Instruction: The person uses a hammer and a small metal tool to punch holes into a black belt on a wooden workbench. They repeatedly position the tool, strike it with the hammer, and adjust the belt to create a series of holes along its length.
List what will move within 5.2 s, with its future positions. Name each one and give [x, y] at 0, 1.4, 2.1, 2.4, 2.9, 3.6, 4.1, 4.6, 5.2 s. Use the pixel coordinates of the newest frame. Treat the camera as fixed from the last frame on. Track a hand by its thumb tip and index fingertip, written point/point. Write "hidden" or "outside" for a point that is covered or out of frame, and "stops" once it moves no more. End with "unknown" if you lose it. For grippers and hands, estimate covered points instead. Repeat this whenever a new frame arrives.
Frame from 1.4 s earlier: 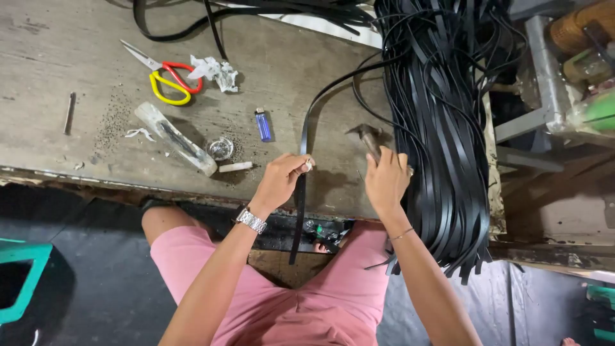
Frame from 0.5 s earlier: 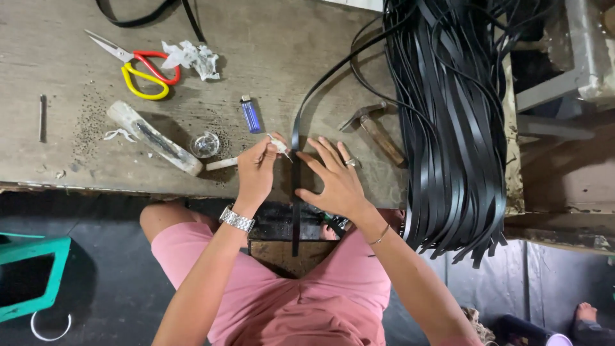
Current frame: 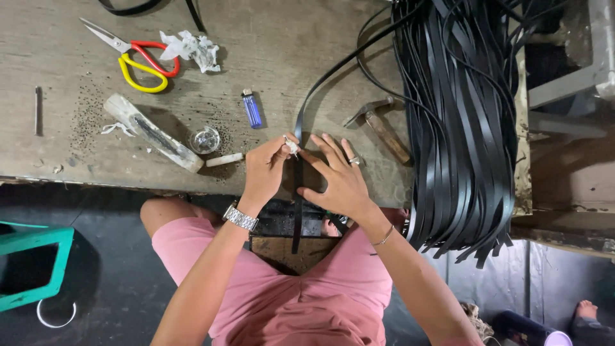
wooden-handled hammer: [381, 128] [381, 128] [381, 128] [381, 128] [381, 128] [379, 124] [329, 157] [353, 136] [382, 130]
metal punch with white wrapping: [291, 146] [298, 151] [286, 145] [291, 146] [294, 149] [299, 154] [302, 157] [300, 155] [298, 154]
black belt strap: [302, 111] [309, 102] [302, 110] [302, 109] [302, 111] [306, 103] stops
left hand: [287, 143]/[297, 143] [296, 150]/[302, 146] [281, 144]/[291, 139] [287, 146]/[297, 143] [288, 147]/[299, 150] [294, 150]/[307, 145] [297, 152]/[308, 156] [299, 152]/[308, 151] [299, 151]/[300, 160]
right hand: [297, 193]/[299, 152] [322, 176]/[326, 159] [299, 181]/[302, 153] [299, 181]/[303, 153] [300, 181]/[304, 152] [381, 139]/[391, 126] [331, 182]/[345, 162] [350, 162]/[362, 148] [298, 170]/[303, 152]

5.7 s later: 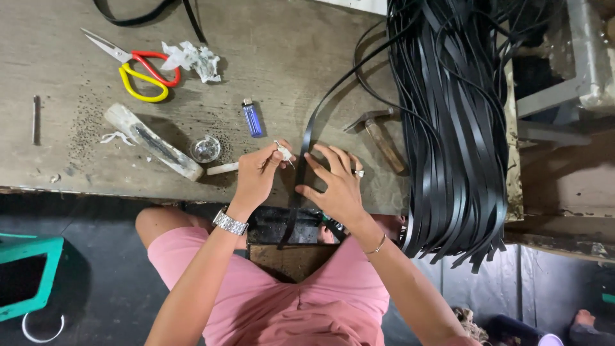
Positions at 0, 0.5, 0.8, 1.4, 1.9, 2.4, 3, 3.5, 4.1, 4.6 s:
wooden-handled hammer: [381, 139] [381, 139] [381, 139] [381, 139] [379, 135] [382, 167] [378, 139] [383, 146] stops
metal punch with white wrapping: [284, 152] [292, 155] [294, 156] [301, 162] [303, 164] [304, 165] [302, 162] [290, 160] [252, 218] [252, 222]
black belt strap: [313, 115] [307, 122] [309, 122] [311, 123] [310, 122] [309, 125] [316, 117] [319, 121] [313, 139] [313, 139]
left hand: [280, 148]/[292, 149] [288, 152]/[296, 157] [291, 152]/[299, 158] [298, 159]/[307, 160] [299, 163]/[306, 164] [303, 162]/[309, 163] [301, 163]/[306, 165] [284, 154]/[293, 165] [243, 218]/[250, 210] [241, 222]/[250, 214]
right hand: [296, 187]/[307, 157] [296, 192]/[303, 164] [296, 193]/[302, 161] [296, 192]/[306, 163] [374, 153]/[385, 151] [343, 191]/[360, 192] [380, 157]/[392, 146] [295, 196]/[305, 171] [366, 174]/[370, 173] [365, 169]/[370, 172]

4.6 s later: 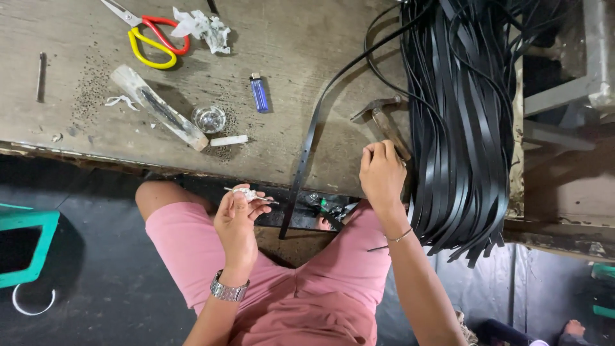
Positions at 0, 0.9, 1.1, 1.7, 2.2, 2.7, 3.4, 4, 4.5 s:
metal punch with white wrapping: [249, 194] [259, 180] [260, 183] [259, 185] [261, 187] [261, 189] [269, 193] [254, 194] [238, 185]
left hand: [238, 192]/[247, 186] [246, 178]/[261, 170] [245, 182]/[260, 174] [245, 185]/[261, 177] [249, 187]/[262, 178] [248, 189]/[262, 180] [257, 192]/[274, 182] [258, 196]/[258, 186] [234, 187]/[242, 179]
right hand: [365, 150]/[370, 153] [327, 188]/[326, 186] [309, 208]/[307, 205] [305, 207]/[301, 205] [307, 209]/[304, 207] [304, 211]/[301, 205] [303, 214]/[310, 204] [341, 197]/[346, 190] [371, 166]/[364, 163]

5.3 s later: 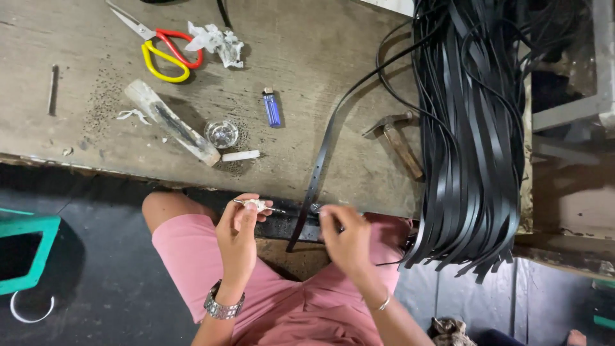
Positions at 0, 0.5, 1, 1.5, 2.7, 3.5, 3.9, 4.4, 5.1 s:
metal punch with white wrapping: [257, 205] [263, 185] [252, 195] [232, 203] [250, 187] [308, 157] [306, 158] [302, 148] [303, 146]
black belt strap: [331, 125] [331, 122] [342, 129] [342, 129] [342, 129] [342, 129] [342, 129] [339, 130] [357, 132]
left hand: [253, 204]/[259, 197] [262, 181]/[270, 176] [250, 188]/[258, 186] [228, 198]/[238, 193] [247, 184]/[258, 179] [314, 156]/[309, 151] [311, 152]/[307, 168] [316, 142]/[300, 151] [358, 192]/[371, 182]
right hand: [322, 213]/[320, 211] [348, 214]/[346, 208] [297, 206]/[324, 174] [268, 184]/[282, 140] [292, 234]/[289, 232] [474, 300]/[423, 297] outside/[570, 308] [364, 226]/[360, 226] [363, 234]/[354, 218]

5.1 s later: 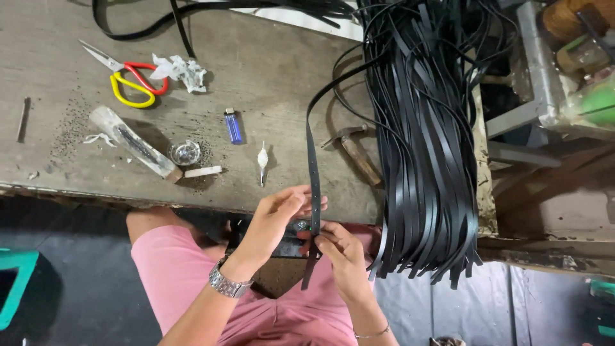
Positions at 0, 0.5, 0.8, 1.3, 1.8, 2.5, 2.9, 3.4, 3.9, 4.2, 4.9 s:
black belt strap: [310, 144] [332, 149] [363, 150] [384, 152] [263, 105] outside hidden hidden hidden hidden hidden
black belt strap: hidden hidden hidden hidden hidden hidden hidden hidden [406, 241] [369, 175] [274, 116]
left hand: [304, 197]/[320, 188] [324, 186]/[341, 176] [356, 183]/[373, 176] [395, 153]/[407, 153] outside/[262, 10] outside [299, 144]/[308, 142] [388, 213]/[394, 212] [403, 234]/[407, 245] [339, 244]/[340, 234] [273, 225]/[267, 207]
right hand: [318, 239]/[309, 224] [334, 244]/[328, 232] [354, 252]/[350, 243] [375, 287]/[369, 288] [437, 228]/[433, 222] outside [373, 173]/[368, 169] [435, 223]/[447, 216] [411, 239]/[414, 224] [365, 181]/[359, 186] [283, 112]/[304, 84]

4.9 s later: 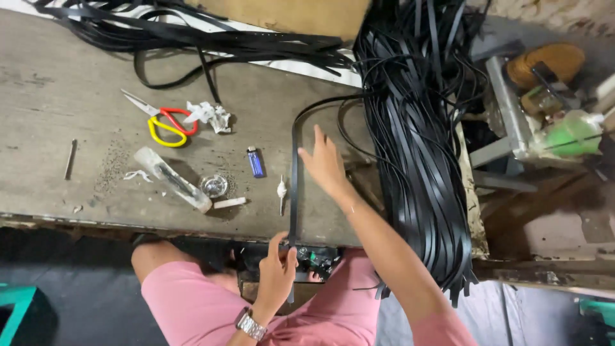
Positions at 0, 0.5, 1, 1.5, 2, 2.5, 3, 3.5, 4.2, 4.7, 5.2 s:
left hand: [295, 250]/[287, 233] [286, 221]/[283, 219] [308, 202]/[308, 207] [299, 222]/[294, 215] [294, 214]/[294, 212] [276, 180]/[276, 175] [286, 190]/[280, 181] [276, 193]/[272, 184] [284, 193]/[289, 190] [283, 191]/[289, 189] [271, 190]/[278, 176]
right hand: [300, 150]/[318, 126] [292, 221]/[294, 197] [294, 219]/[301, 206] [294, 222]/[296, 198] [294, 220]/[296, 199] [293, 220]/[297, 195] [291, 225]/[294, 196] [294, 220]/[293, 196] [290, 223]/[295, 194] stops

